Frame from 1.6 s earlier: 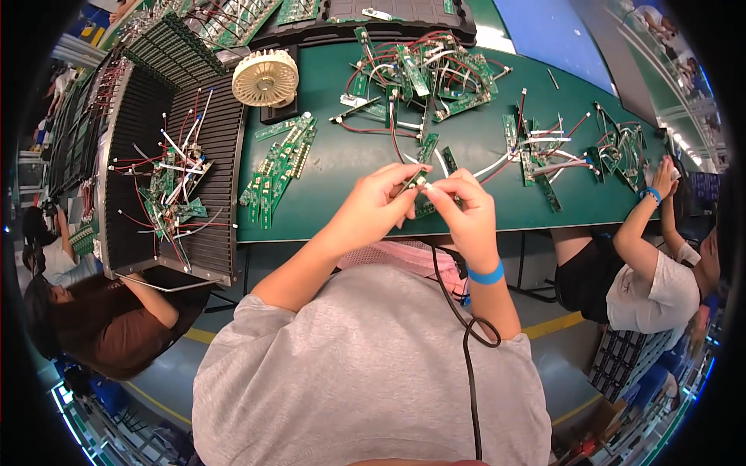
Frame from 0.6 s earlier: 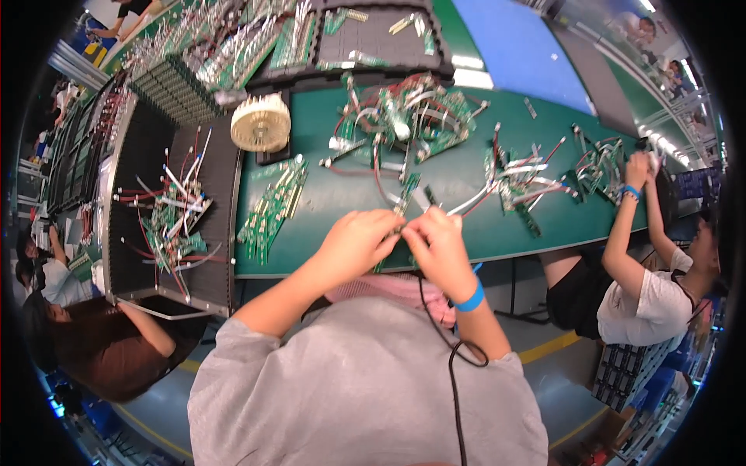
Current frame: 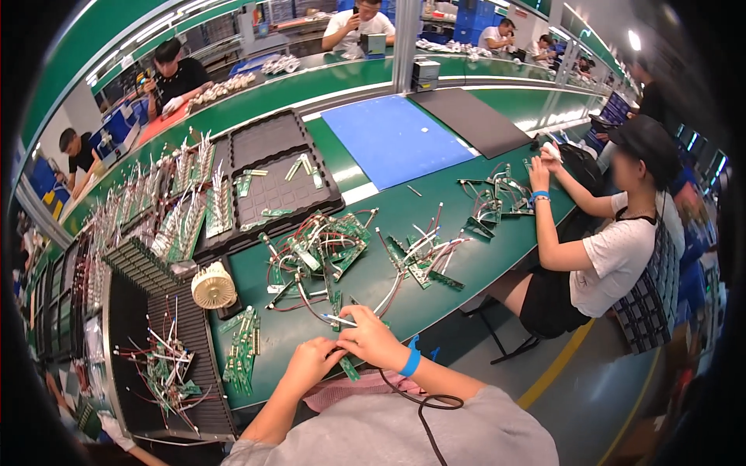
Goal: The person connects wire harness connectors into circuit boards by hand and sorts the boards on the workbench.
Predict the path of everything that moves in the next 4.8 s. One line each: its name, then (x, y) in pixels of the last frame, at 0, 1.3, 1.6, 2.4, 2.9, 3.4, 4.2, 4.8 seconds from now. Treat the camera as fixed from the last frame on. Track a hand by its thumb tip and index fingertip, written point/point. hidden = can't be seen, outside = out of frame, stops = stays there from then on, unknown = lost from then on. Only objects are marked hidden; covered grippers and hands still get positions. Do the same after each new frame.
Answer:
narrow green circuit board: (335, 348) (337, 342) (336, 349) (330, 356) (353, 355) (347, 351) (343, 347) (366, 331)
green circuit board with red wire and white ribbon cable: (349, 368) (355, 363) (355, 361) (381, 341) (384, 323) (384, 320) (387, 322) (396, 318)
left hand: (345, 353)/(338, 346) (342, 349)/(340, 346) (344, 347)/(340, 346) (324, 337)/(324, 329) (352, 334)/(349, 325) (342, 330)/(343, 324) (344, 321)/(345, 315) (368, 300)/(373, 299)
right hand: (342, 343)/(345, 337) (340, 341)/(344, 338) (339, 339)/(342, 334) (367, 336)/(364, 325) (362, 341)/(355, 320) (376, 345)/(368, 327) (361, 336)/(357, 319) (399, 328)/(398, 325)

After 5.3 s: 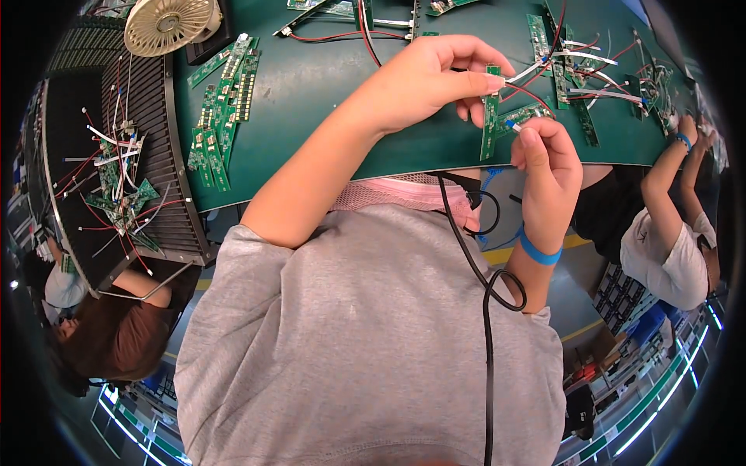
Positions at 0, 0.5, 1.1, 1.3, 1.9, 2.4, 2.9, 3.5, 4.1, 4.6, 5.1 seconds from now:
narrow green circuit board: (491, 113) (512, 105) (507, 103) (507, 103) (507, 104) (509, 105) (503, 108) (506, 101) (478, 102) outside outside
green circuit board with red wire and white ribbon cable: (521, 116) (570, 110) (563, 97) (563, 97) (558, 96) (552, 95) (545, 93) (529, 64) (531, 87) hidden hidden
right hand: (527, 129)/(519, 129) (538, 110)/(537, 118) (528, 112)/(527, 118) (527, 113)/(529, 119) (525, 110)/(527, 119) (523, 112)/(526, 119) (510, 111)/(513, 120) (581, 125)/(585, 123) (565, 120)/(587, 106) (557, 113)/(581, 101) (558, 114)/(572, 103)

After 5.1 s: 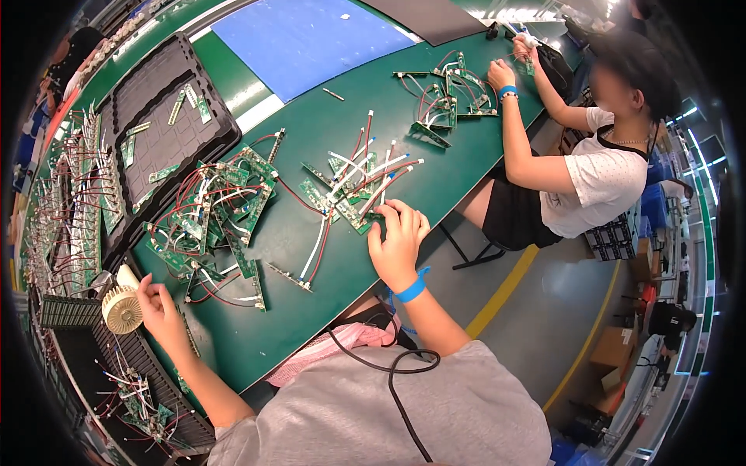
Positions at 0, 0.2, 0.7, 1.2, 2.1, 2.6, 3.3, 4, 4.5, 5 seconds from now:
narrow green circuit board: hidden hidden hidden hidden hidden (189, 342) (185, 333) (180, 331) (173, 326) (159, 325)
green circuit board with red wire and white ribbon cable: (379, 218) (379, 218) (379, 218) (379, 218) (376, 219) (379, 225) (388, 230) (393, 232) stops
left hand: (160, 287)/(149, 274) (175, 312)/(162, 296) (180, 317)/(171, 307) (173, 322)/(169, 315) (180, 326)/(176, 318) (197, 348)/(181, 332) (188, 338)/(179, 325) (180, 331)/(175, 325) (166, 327)/(165, 324) (157, 332)/(159, 327)

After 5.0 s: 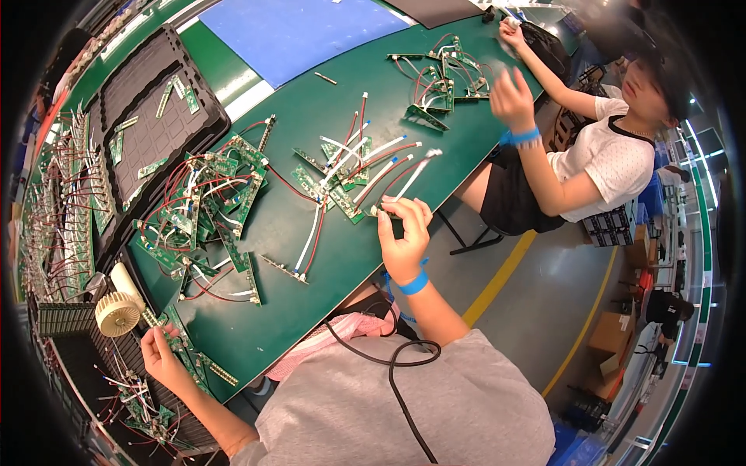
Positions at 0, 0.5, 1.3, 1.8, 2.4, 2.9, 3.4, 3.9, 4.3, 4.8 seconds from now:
narrow green circuit board: (155, 324) (192, 315) (215, 325) (221, 324) (224, 320) (229, 320) (240, 315) (286, 270) (264, 264) (280, 267)
green circuit board with red wire and white ribbon cable: (390, 220) (381, 225) (376, 230) (375, 241) (355, 253) (356, 253) (358, 249) (325, 259) (359, 260) (324, 257)
left hand: (154, 331)/(155, 326) (197, 327)/(182, 298) (199, 321)/(223, 311) (217, 322)/(218, 318) (225, 327)/(223, 314) (227, 327)/(226, 313) (236, 324)/(237, 309) (279, 280)/(279, 265) (260, 277)/(261, 258) (277, 275)/(276, 262)
right hand: (381, 214)/(387, 207) (383, 213)/(395, 192) (397, 215)/(390, 209) (392, 219)/(384, 217) (359, 241)/(352, 240) (349, 244)/(346, 242) (350, 237)/(341, 233) (340, 240)/(335, 237) (308, 249)/(305, 247) (304, 264)/(303, 262)

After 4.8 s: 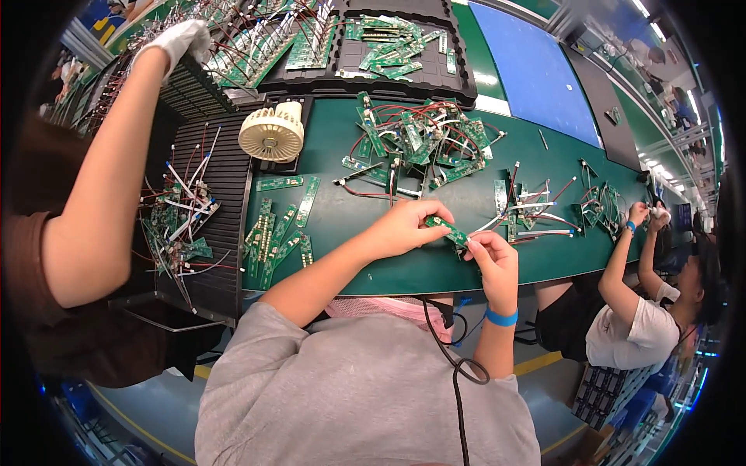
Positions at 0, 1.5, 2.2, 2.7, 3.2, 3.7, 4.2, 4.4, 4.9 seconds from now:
narrow green circuit board: (450, 231) (440, 234) (437, 257) (447, 250) (452, 241) (450, 258) (452, 255) (454, 251) (454, 243)
green circuit board with red wire and white ribbon cable: (462, 250) hidden hidden hidden hidden (477, 267) (475, 269) (476, 273) hidden
left hand: (446, 234)/(448, 225) (433, 223)/(437, 220) (436, 248)/(432, 249) (444, 240)/(443, 242) (445, 241)/(451, 233) (440, 243)/(451, 237) (442, 245)/(451, 244) (446, 245)/(452, 238) (446, 241)/(452, 235)
right hand: (471, 243)/(468, 241) (463, 247)/(461, 246) (445, 256)/(448, 258) (461, 252)/(461, 254) (470, 248)/(470, 249) (485, 239)/(480, 238) (480, 251)/(471, 258) (469, 252)/(469, 259) (467, 252)/(467, 258)

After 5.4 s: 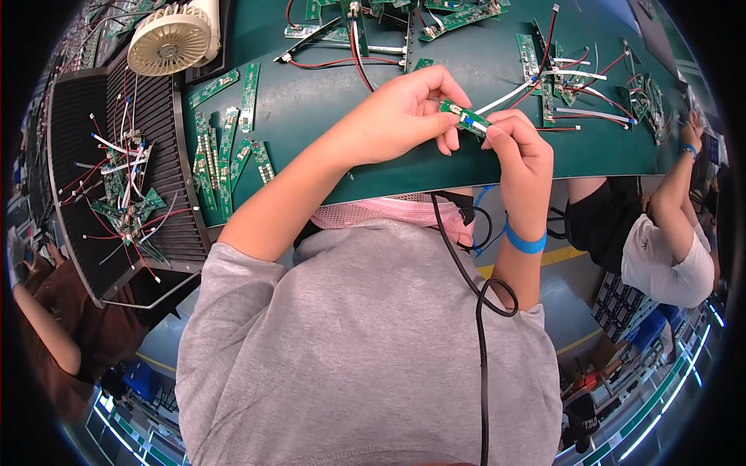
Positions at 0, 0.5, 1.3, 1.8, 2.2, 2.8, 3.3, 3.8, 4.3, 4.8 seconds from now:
narrow green circuit board: (469, 120) (469, 120) (457, 125) (466, 121) (471, 127) (464, 115) (457, 124) (463, 113) (475, 115) outside
green circuit board with red wire and white ribbon cable: hidden hidden (500, 157) (507, 164) (502, 164) (493, 155) (479, 157) (507, 150) (512, 165) (486, 130)
left hand: (460, 119)/(466, 108) (460, 119)/(465, 108) (462, 126)/(463, 114) (459, 122)/(466, 102) (470, 114)/(477, 102) (470, 113)/(457, 123) (467, 123)/(448, 123) (465, 127)/(456, 117) (465, 141)/(457, 133) (475, 11)/(472, 6)
right hand: (490, 131)/(491, 142) (490, 131)/(490, 141) (469, 136)/(474, 139) (565, 151)/(561, 143) (581, 136)/(571, 121) (491, 123)/(482, 119) (482, 115)/(495, 117) (484, 129)/(490, 126) (484, 136)/(491, 138) (554, 162)/(570, 141)

